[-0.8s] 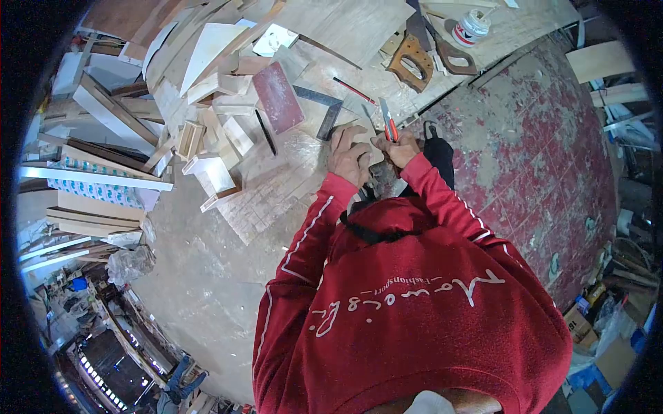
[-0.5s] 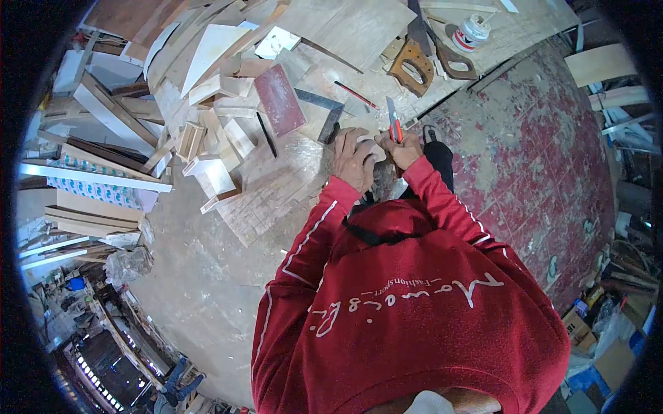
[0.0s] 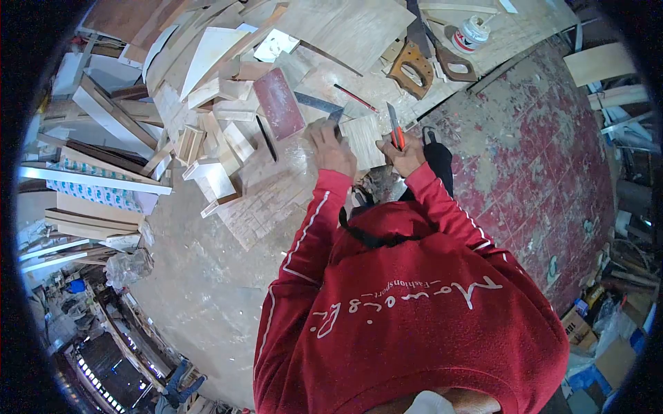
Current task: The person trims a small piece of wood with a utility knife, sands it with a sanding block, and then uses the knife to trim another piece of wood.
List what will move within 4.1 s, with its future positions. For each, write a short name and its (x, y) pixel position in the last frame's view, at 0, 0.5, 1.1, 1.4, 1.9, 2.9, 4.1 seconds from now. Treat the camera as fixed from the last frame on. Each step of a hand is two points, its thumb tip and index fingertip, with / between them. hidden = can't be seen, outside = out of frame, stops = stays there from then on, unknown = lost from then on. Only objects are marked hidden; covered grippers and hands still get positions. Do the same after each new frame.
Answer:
orange utility knife: (397, 131) (393, 125) (386, 132) (384, 131) (424, 112) (392, 94) (381, 134)
small thin plywood piece: (364, 141) (349, 129) (353, 135) (351, 135) (358, 153) (348, 143) (334, 142)
left hand: (347, 140)/(340, 128) (362, 126)/(329, 113) (369, 132)/(352, 116) (370, 135)/(360, 122) (368, 153)/(358, 115) (358, 148)/(348, 116) (360, 141)/(322, 119)
right hand: (380, 144)/(387, 150) (393, 123)/(384, 135) (388, 139)/(392, 136) (386, 139)/(390, 135) (417, 104)/(424, 100) (365, 107)/(369, 117) (384, 141)/(386, 135)

